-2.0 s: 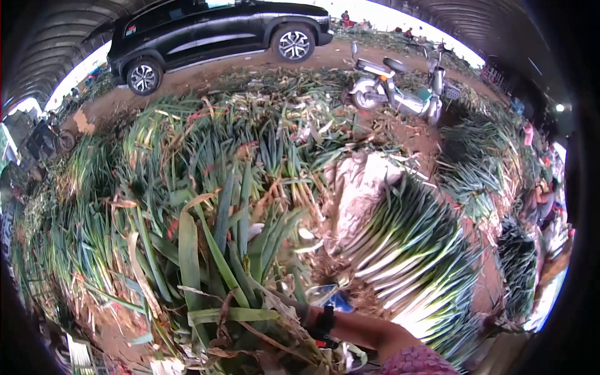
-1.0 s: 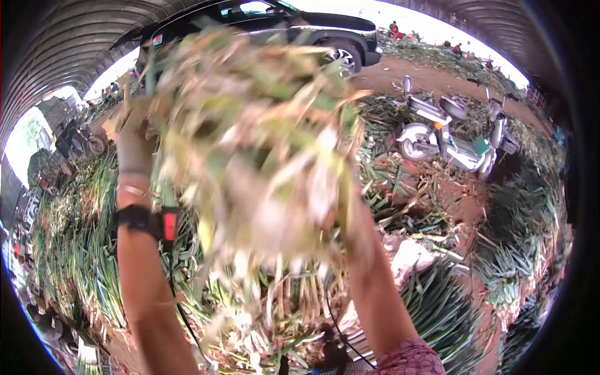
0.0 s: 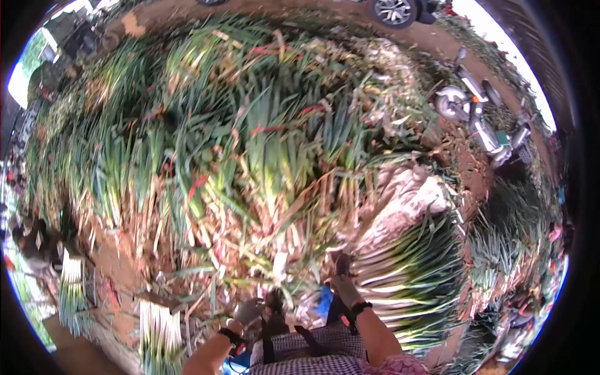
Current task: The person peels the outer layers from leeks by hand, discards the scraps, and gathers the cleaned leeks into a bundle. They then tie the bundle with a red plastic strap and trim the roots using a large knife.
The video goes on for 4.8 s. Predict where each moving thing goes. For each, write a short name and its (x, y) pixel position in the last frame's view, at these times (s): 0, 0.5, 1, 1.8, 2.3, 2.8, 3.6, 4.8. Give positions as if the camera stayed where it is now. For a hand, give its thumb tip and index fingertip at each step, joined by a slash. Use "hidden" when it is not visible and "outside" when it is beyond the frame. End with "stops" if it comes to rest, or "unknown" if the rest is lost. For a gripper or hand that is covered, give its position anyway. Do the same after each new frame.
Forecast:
leek bundle with red strap: (274, 173) (274, 173) (274, 173) (249, 228) (246, 238) (249, 181) stops
leek bundle with red strap: (342, 155) (342, 155) (342, 155) (342, 155) (342, 155) (342, 155) (342, 155) (345, 169)
left hand: (266, 304)/(263, 301) (289, 334)/(284, 329) (271, 313)/(271, 310) (229, 315)/(230, 311) (232, 295)/(235, 293) (245, 295)/(246, 290) (348, 193)/(342, 189) (341, 194)/(341, 198)
right hand: (331, 278)/(328, 280) (311, 280)/(309, 274) (283, 235)/(280, 218) (233, 290)/(240, 287) (240, 269)/(255, 256) (271, 280)/(273, 272) (369, 200)/(376, 200) (349, 203)/(347, 200)

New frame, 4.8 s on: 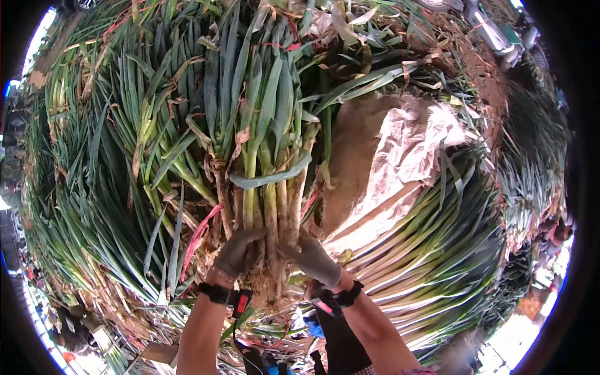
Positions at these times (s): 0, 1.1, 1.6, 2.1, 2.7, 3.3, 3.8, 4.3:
leek bundle with red strap: (265, 155) (281, 154) (276, 159) (269, 160) (280, 156) (295, 152) (285, 154) (275, 153)
left hand: (263, 227)/(266, 233) (268, 223)/(282, 218) (268, 219)/(274, 223) (254, 226)/(260, 222) (284, 224)/(272, 211) (318, 191)/(317, 200) (298, 211)/(277, 198) (279, 224)/(280, 226)
right hand: (282, 244)/(284, 228) (319, 260)/(318, 258) (354, 227)/(352, 223) (373, 211)/(376, 203) (324, 210)/(340, 194) (349, 252)/(349, 248) (335, 207)/(336, 198) (284, 222)/(281, 216)

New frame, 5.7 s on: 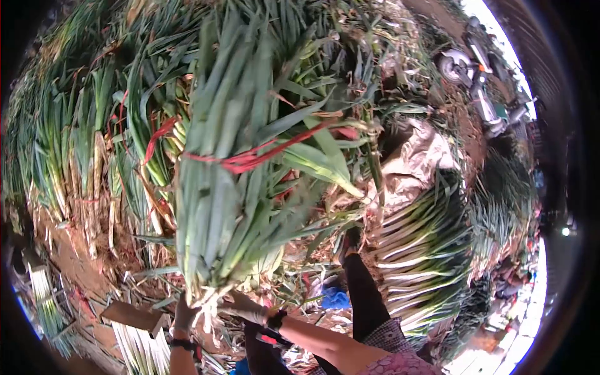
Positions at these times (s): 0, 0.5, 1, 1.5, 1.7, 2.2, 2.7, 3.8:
leek bundle with red strap: (230, 197) (244, 127) (244, 127) (244, 127) (244, 127) (244, 127) (244, 127) hidden
leek with bright green leaves: (342, 183) (342, 183) (345, 191) (342, 229) (293, 272) hidden hidden hidden
long leek with straight leaves: (373, 164) (373, 147) (398, 133) (396, 144) (394, 150) (384, 151) (368, 162) (235, 200)
left hand: (204, 306)/(186, 288) (342, 219)/(334, 212) (350, 201)/(345, 195) (341, 242)/(342, 239) (297, 277)/(294, 270) (385, 187)/(374, 189) (374, 201)/(367, 203) (348, 168)/(333, 156)
right hand: (221, 305)/(220, 291) (374, 196)/(382, 192) (399, 190)/(393, 190) (391, 215)/(390, 199) (389, 223)/(385, 216) (374, 227)/(370, 222) (438, 220)/(433, 217) (347, 197)/(344, 195)

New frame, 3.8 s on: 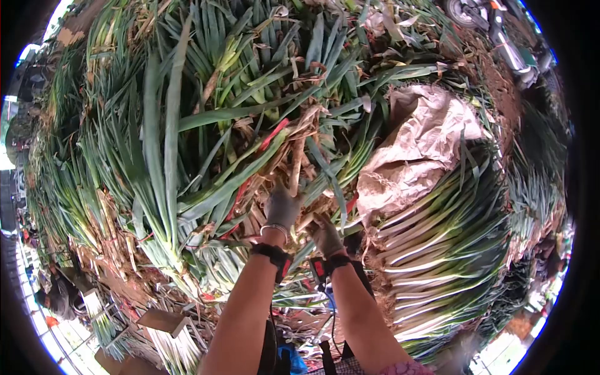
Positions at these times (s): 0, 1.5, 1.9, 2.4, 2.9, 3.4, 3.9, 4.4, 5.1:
beige woven sack: (417, 145) (417, 145) (417, 145) (417, 145) (417, 145) (421, 136) (431, 140) stops
leek with dry brown skin: (300, 145) (278, 174) (197, 167) (140, 215) (140, 215) (140, 215) (140, 215) hidden hidden
leek with pale stalk: (342, 183) (335, 201) (340, 229) (256, 179) (240, 178) stops
left hand: (299, 191)/(282, 177) (269, 269)/(266, 253) (223, 296)/(218, 280) (192, 287)/(172, 270) (277, 235)/(280, 220) (347, 166)/(354, 153) (339, 174)/(340, 165) (344, 184)/(349, 173) (353, 173)/(349, 171)
right hand: (317, 215)/(316, 211) (320, 210)/(322, 195) (320, 240)/(321, 227) (249, 196)/(255, 180) (287, 218)/(293, 197) (365, 176)/(368, 164) (417, 192)/(417, 187) (351, 172)/(359, 161) (368, 163)/(376, 160)

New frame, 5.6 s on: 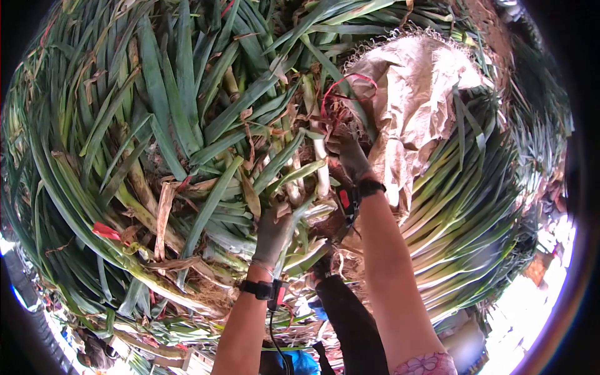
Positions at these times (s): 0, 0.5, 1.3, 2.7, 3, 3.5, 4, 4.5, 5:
red plastic strap: (336, 103) (345, 201) (283, 170) hidden hidden hidden hidden hidden hidden
leek with yellow-green stalk: hidden hidden hidden (296, 179) (296, 179) (285, 176) (245, 209) outside (120, 366)
left hand: (289, 215)/(289, 207) (313, 226)/(323, 213) (285, 256)/(291, 248) (284, 252)/(284, 241) (292, 215)/(288, 202) (292, 230)/(292, 217) (274, 265)/(254, 236) outside outside
right hand: (328, 147)/(326, 137) (333, 237)/(324, 223) (281, 293)/(284, 289) (328, 244)/(328, 233) (310, 223)/(313, 206) (285, 212)/(285, 204) (259, 249)/(253, 248) (198, 356)/(186, 330) outside

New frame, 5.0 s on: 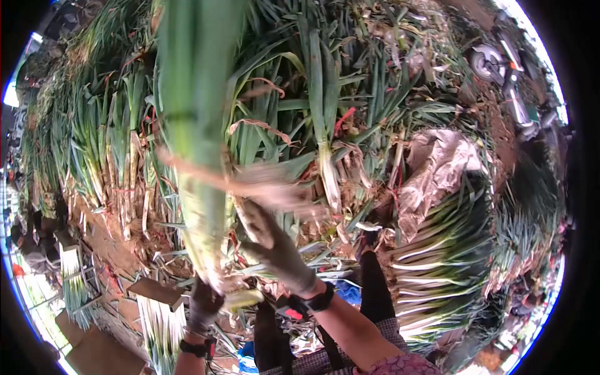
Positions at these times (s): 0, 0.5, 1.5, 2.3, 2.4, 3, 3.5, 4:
leek with pale stalk: (324, 152) (322, 156) (294, 180) (310, 108) (349, 99) (513, 132) hidden hidden
leek with yellow-green stalk: (202, 220) (174, 210) hidden hidden hidden hidden hidden hidden
left hand: (219, 292)/(207, 269) (255, 227)/(253, 227) (318, 194)/(311, 193) (355, 112)/(342, 106) (397, 102)/(387, 99) (459, 198)/(455, 191) (348, 198)/(357, 191) (328, 183)/(329, 171)
right hand: (240, 247)/(250, 207) (326, 224)/(333, 218) (322, 248)/(325, 232) (317, 272)/(315, 255) (334, 275)/(329, 259) (400, 234)/(397, 231) (365, 210)/(362, 205) (342, 174)/(345, 167)

